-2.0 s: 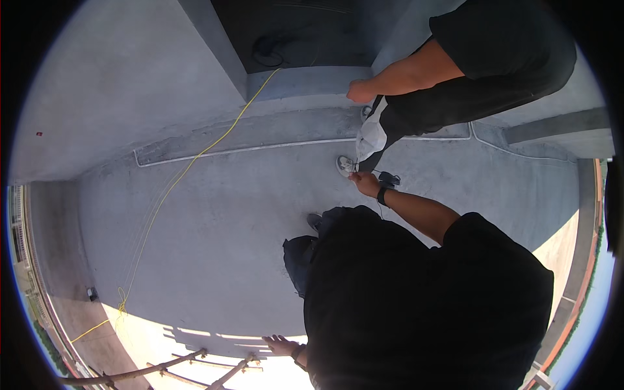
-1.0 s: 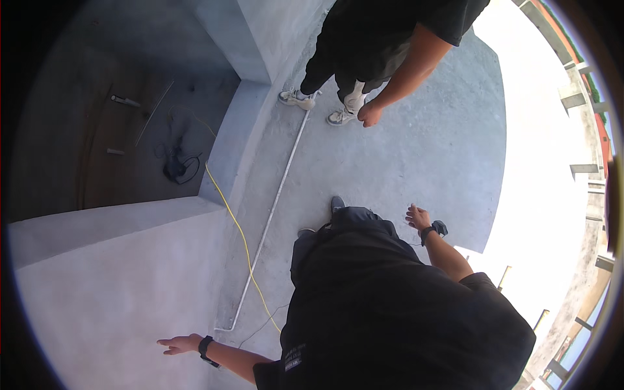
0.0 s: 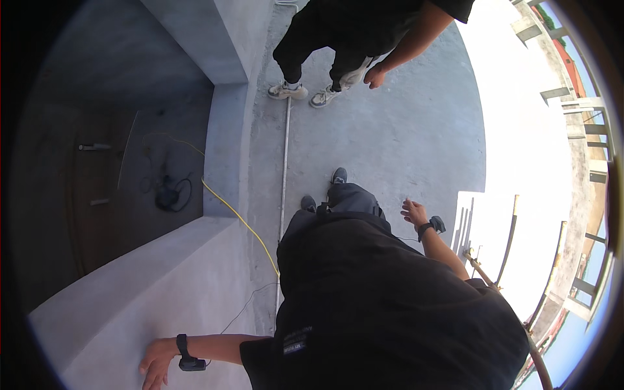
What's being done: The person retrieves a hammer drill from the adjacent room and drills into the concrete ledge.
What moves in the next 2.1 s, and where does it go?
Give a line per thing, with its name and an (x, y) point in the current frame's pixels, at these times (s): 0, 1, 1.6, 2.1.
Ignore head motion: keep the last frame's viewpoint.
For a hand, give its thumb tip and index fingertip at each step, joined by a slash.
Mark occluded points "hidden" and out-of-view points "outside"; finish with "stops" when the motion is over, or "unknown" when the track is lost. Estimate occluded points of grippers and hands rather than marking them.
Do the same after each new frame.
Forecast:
right hand: (409, 197)/(405, 201) (391, 196)/(388, 199) (392, 208)/(395, 210) (395, 212)/(399, 212)

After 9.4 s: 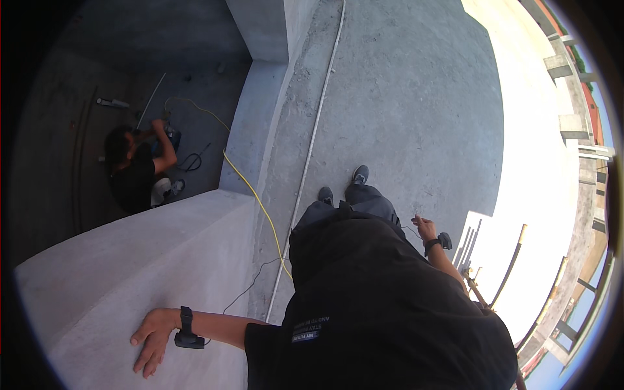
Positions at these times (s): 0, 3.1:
right hand: (417, 213)/(413, 218) (408, 223)/(406, 227)

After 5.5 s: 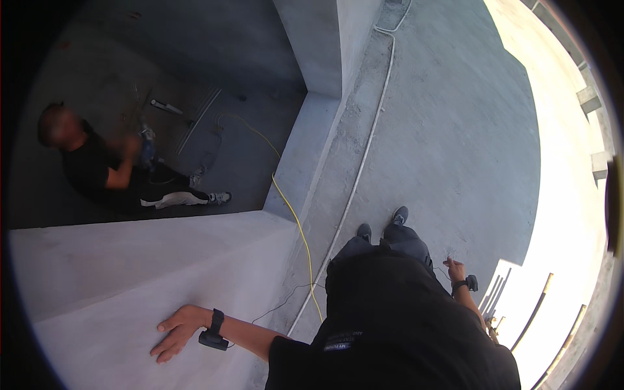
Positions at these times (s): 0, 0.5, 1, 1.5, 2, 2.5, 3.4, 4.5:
blue hammer drill: (147, 146) (155, 138) (168, 125) (193, 103) (291, 88) (406, 76) (419, 18) (517, 34)
right hand: (450, 255)/(446, 260) (447, 258)/(442, 266) (444, 266)/(440, 274) (457, 265)/(453, 270) (494, 280)/(488, 287) (511, 272)/(504, 277) (528, 206)/(525, 210) (546, 138)/(543, 140)

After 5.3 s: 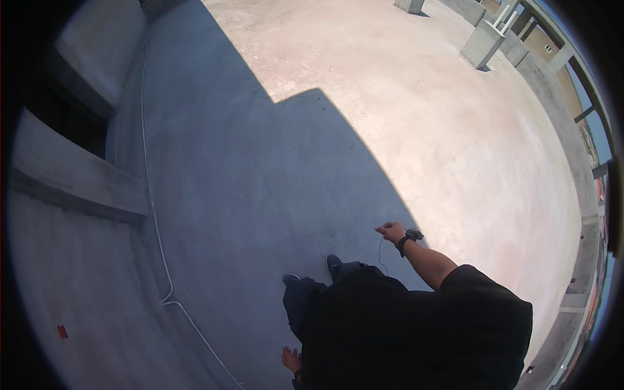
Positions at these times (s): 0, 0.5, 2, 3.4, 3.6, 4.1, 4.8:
left hand: (287, 347)/(287, 346) (229, 298)/(233, 299) (295, 246)/(301, 242) (313, 265)/(317, 259) (314, 268)/(319, 263) (317, 273)/(321, 268) (318, 281)/(323, 275)
right hand: (379, 228)/(382, 231) (337, 205)/(338, 210) (178, 190)/(180, 187) (195, 188)/(199, 187) (196, 191)/(200, 189) (199, 194)/(203, 193) (202, 200)/(206, 198)

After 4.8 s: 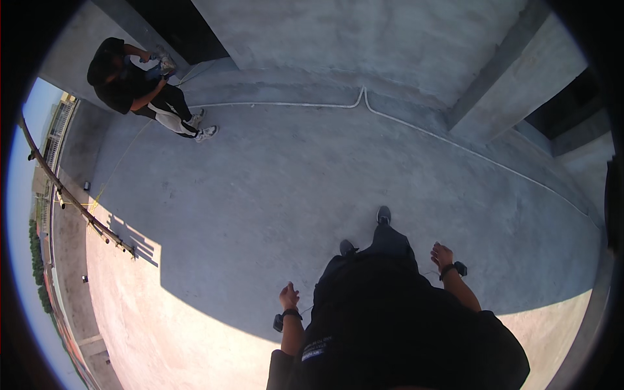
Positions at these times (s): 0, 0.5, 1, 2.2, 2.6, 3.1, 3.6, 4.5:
blue hammer drill: (163, 68) (165, 65) (174, 77) (203, 115) (200, 106) (194, 104) (187, 107) (187, 108)
left hand: (290, 280)/(292, 284) (285, 279)/(287, 282) (280, 277)/(282, 281) (264, 278)/(269, 281) (248, 277)/(254, 279) (223, 250)/(230, 254) (180, 216)/(185, 219) (178, 208)/(182, 212)
right hand: (437, 241)/(435, 243) (433, 240)/(431, 242) (427, 239)/(426, 242) (406, 218)/(407, 222) (339, 163)/(342, 167) (312, 144)/(318, 149) (296, 177)/(299, 182) (283, 192)/(287, 197)

